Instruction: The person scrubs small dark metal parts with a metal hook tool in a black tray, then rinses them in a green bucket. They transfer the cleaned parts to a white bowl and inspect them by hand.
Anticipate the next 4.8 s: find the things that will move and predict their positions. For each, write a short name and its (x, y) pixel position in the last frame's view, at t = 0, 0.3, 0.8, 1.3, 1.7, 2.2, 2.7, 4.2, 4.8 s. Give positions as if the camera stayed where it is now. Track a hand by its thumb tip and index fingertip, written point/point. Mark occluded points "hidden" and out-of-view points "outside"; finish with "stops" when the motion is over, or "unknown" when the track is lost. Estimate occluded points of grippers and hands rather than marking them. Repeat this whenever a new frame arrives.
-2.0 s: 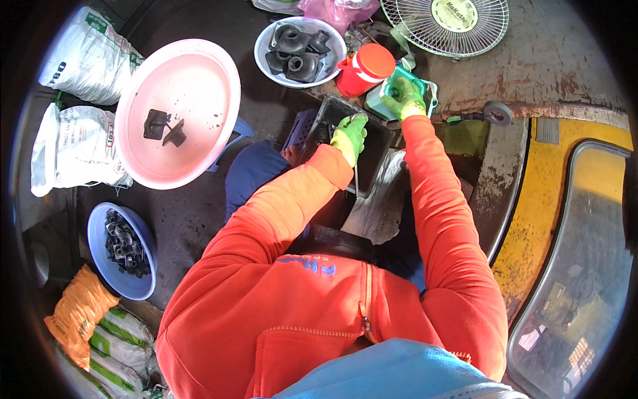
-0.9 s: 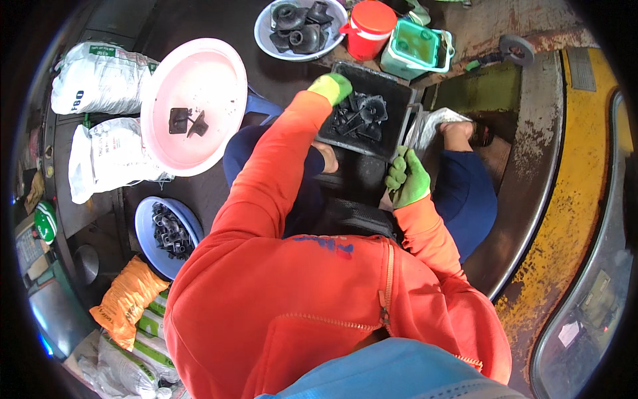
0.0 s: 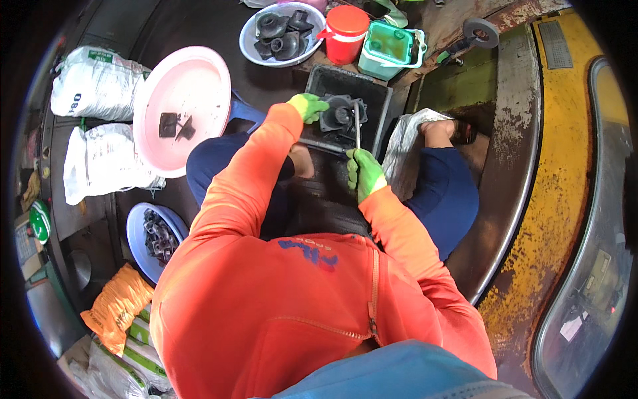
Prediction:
bent metal hook tool: (357, 127) (324, 132) (324, 133) (324, 140) (323, 128) (322, 128) (325, 131) (328, 138) (330, 129)
black square-flanged part: (337, 113) (309, 122) (311, 121) (312, 120) (311, 120) (312, 120) stops
left hand: (326, 105)/(322, 112) (299, 119)/(298, 127) (316, 134)/(310, 107) (317, 135)/(312, 109) stops
right hand: (357, 149)/(348, 155) (331, 151)/(334, 154) (332, 155)/(334, 158) (335, 155)/(341, 160) (331, 152)/(331, 151) (333, 151)/(334, 155) (332, 147)/(337, 156) (336, 154)/(340, 166) (336, 152)/(335, 153)

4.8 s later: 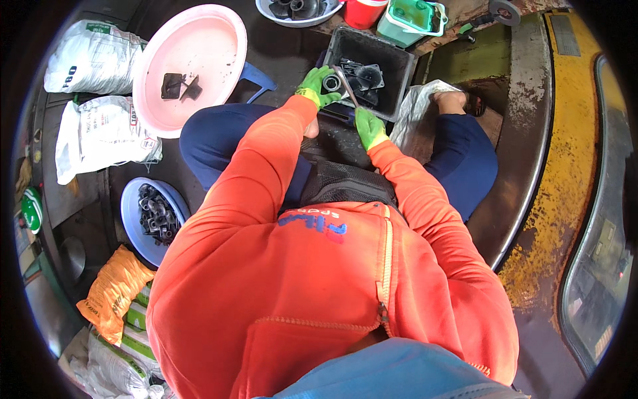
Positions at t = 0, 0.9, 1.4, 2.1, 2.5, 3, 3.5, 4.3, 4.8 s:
bent metal hook tool: (349, 89) (346, 98) (455, 86) (450, 83) (426, 77) (400, 78) (341, 100) (347, 92) (428, 74)
black square-flanged part: (332, 83) (332, 84) outside hidden hidden hidden hidden hidden hidden
black square-flanged part: hidden hidden (362, 78) (356, 87) (361, 87) (358, 73) (325, 84) (332, 82) (321, 6)
left hand: (337, 96)/(333, 69) (336, 100)/(332, 72) (329, 2)/outside (353, 93)/(351, 92) (366, 91)/(362, 87) (335, 78)/(334, 76) (321, 88)/(311, 68) (340, 95)/(334, 71) (328, 17)/(306, 11)
right hand: (356, 110)/(352, 114) (357, 112)/(360, 121) (448, 111)/(431, 125) (446, 115)/(430, 119) (425, 108)/(408, 115) (401, 107)/(393, 111) (352, 118)/(354, 122) (357, 114)/(359, 117) (421, 118)/(419, 119)

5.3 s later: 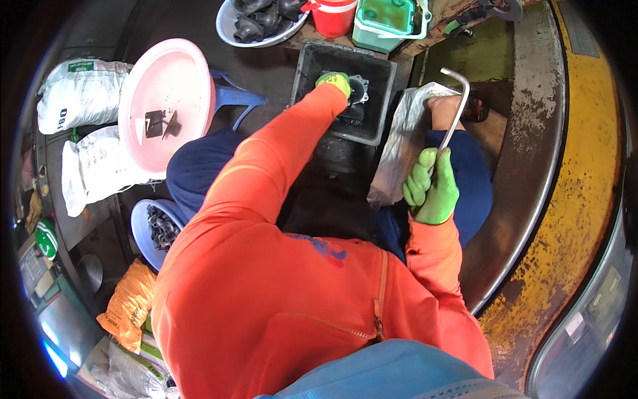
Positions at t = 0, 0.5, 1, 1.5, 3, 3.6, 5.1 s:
bent metal hook tool: (458, 113) (436, 107) (329, 110) (327, 119) (324, 124) (326, 128) (373, 95)
black square-flanged part: (353, 90) (353, 90) (310, 107) (314, 109) (315, 107) (316, 110) (293, 76)
left hand: (345, 85)/(343, 85) (349, 88)/(351, 86) (299, 136)/(304, 131) (319, 124)/(310, 95) (315, 120)/(306, 92) (317, 121)/(310, 96) (308, 84)/(287, 63)
right hand: (448, 151)/(425, 159) (429, 146)/(412, 164) (339, 135)/(338, 142) (333, 137)/(337, 137) (335, 141)/(341, 144) (338, 146)/(343, 149) (372, 143)/(366, 151)

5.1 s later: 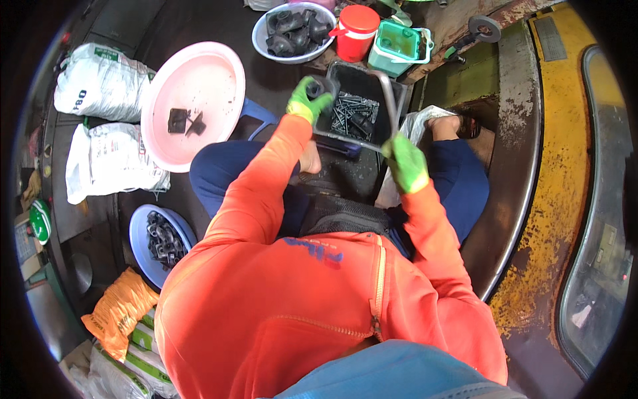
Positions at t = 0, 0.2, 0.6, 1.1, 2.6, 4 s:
bent metal hook tool: (391, 104) (442, 113) (450, 107) (425, 104) (335, 141) (492, 60)
black square-flanged part: (318, 91) (298, 36) hidden hidden hidden hidden
black square-flanged part: (360, 125) (360, 125) (360, 125) (367, 121) (325, 123) (382, 105)
white plastic bowl: (294, 33) (294, 33) (294, 33) (294, 33) (294, 33) (281, 35)
left hand: (332, 98)/(313, 79) (319, 41)/(284, 30) (357, 122)/(358, 118) (361, 117)/(359, 116) (331, 133)/(327, 110) (304, 57)/(292, 61)
right hand: (391, 142)/(384, 151) (436, 150)/(423, 162) (439, 149)/(427, 149) (418, 148)/(409, 148) (352, 150)/(357, 153) (482, 88)/(477, 87)

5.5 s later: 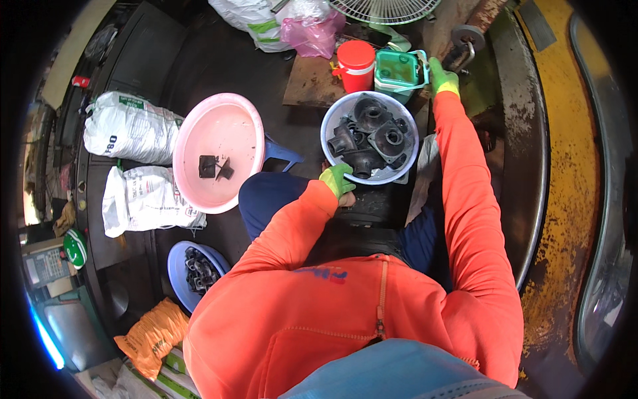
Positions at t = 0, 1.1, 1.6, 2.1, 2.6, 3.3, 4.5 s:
black-handled knife: hidden (468, 95) (486, 99) (446, 102) (407, 93) (408, 87) hidden
left hand: (350, 175)/(351, 171) (349, 160)/(350, 160) (330, 148)/(319, 144) (350, 57)/(356, 69) (375, 59)/(369, 65) (382, 72)/(376, 72) (415, 81)/(407, 62)
right hand: (429, 58)/(431, 71) (473, 117)/(460, 106) (495, 115)/(484, 106) (439, 97)/(434, 103) (403, 98)/(397, 93) (403, 93)/(399, 90) (565, 360)/(570, 348)

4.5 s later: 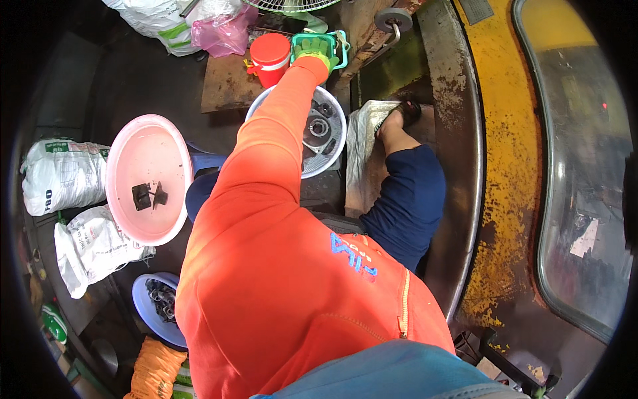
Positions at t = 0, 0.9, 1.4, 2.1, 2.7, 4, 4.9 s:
yellow sliding machine door with window: (583, 160) (585, 114) (549, 32) hidden hidden hidden hidden
black square-flanged part: hidden hidden hidden hidden hidden (171, 151) (163, 181)
left hand: (334, 64)/(325, 45) (317, 46)/(310, 29) (274, 160)/(269, 178) (283, 169)/(286, 175) (307, 169)/(308, 172) (187, 174)/(178, 164) (287, 165)/(295, 162)
right hand: (535, 307)/(537, 296) (571, 310)/(578, 299) (611, 163)/(617, 147) (601, 209)/(597, 210) (606, 205)/(603, 211) (596, 117)/(593, 101) (584, 208)/(590, 194)

